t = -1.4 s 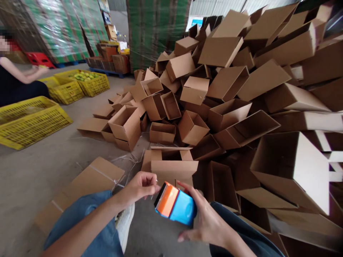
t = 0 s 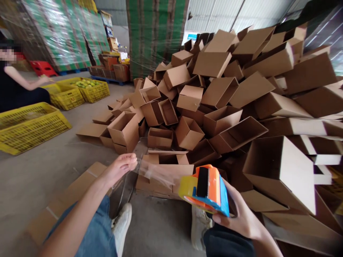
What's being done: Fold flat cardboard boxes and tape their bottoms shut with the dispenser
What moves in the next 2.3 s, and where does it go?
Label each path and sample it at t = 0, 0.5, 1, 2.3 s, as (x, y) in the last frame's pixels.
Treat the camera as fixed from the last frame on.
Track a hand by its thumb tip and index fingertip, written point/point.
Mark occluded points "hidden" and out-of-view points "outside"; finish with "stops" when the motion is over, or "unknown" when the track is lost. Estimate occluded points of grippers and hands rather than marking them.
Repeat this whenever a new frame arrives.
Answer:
blue and orange tape dispenser: (206, 189) (216, 187) (227, 137) (154, 123)
right hand: (214, 211)/(213, 177) (227, 208)/(225, 176) (233, 149)/(229, 127) (165, 133)/(157, 112)

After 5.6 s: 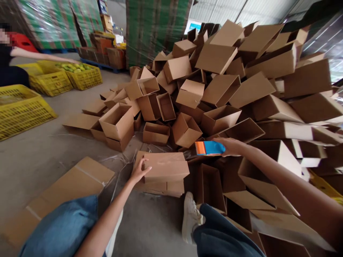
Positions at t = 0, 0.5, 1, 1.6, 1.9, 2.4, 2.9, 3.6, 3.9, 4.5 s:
blue and orange tape dispenser: (210, 148) (207, 159) (198, 161) (184, 172) (186, 175) (195, 175) (200, 177) (194, 177) (184, 175) (181, 167)
brown cardboard box: (163, 168) (164, 168) (160, 168) (156, 169) stops
right hand: (223, 153)/(210, 141) (222, 163)/(210, 152) (211, 166)/(199, 155) (195, 181)/(187, 167) (193, 186)/(187, 170) (200, 182)/(196, 171) (208, 185)/(203, 174) (196, 185)/(194, 171) (183, 182)/(182, 173) (180, 175)/(178, 164)

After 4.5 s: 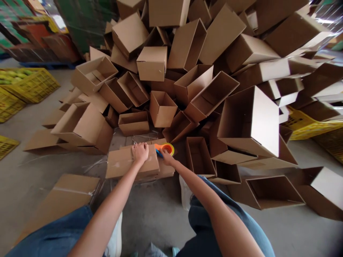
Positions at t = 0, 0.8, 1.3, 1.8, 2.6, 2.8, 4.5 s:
brown cardboard box: (133, 163) (133, 164) (134, 165) (141, 169) stops
left hand: (146, 144)/(146, 147) (137, 140)/(141, 140) unknown
right hand: (165, 158)/(161, 148) (151, 144)/(158, 141) (146, 148)/(155, 147) (148, 169)/(163, 158) unknown

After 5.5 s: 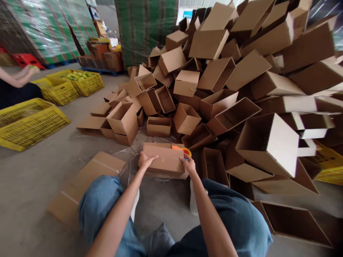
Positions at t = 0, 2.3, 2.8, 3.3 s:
right hand: (180, 157)/(182, 154) (183, 156)/(179, 160) unknown

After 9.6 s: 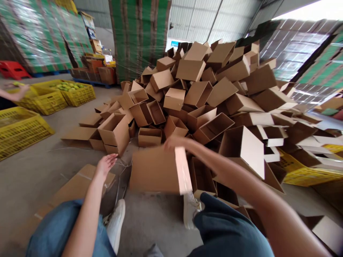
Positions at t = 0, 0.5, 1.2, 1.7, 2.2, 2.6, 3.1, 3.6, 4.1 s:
blue and orange tape dispenser: hidden (172, 162) (170, 161) (172, 161) (177, 166) (187, 164) (186, 165) (186, 167) (181, 161)
left hand: (109, 157)/(115, 155) (123, 162)/(126, 161) (151, 189)/(151, 170) (149, 187)/(154, 179) (153, 188)/(157, 180) (157, 181)/(157, 177) (149, 180)/(153, 175) (154, 187)/(154, 175) (149, 181)/(152, 172)

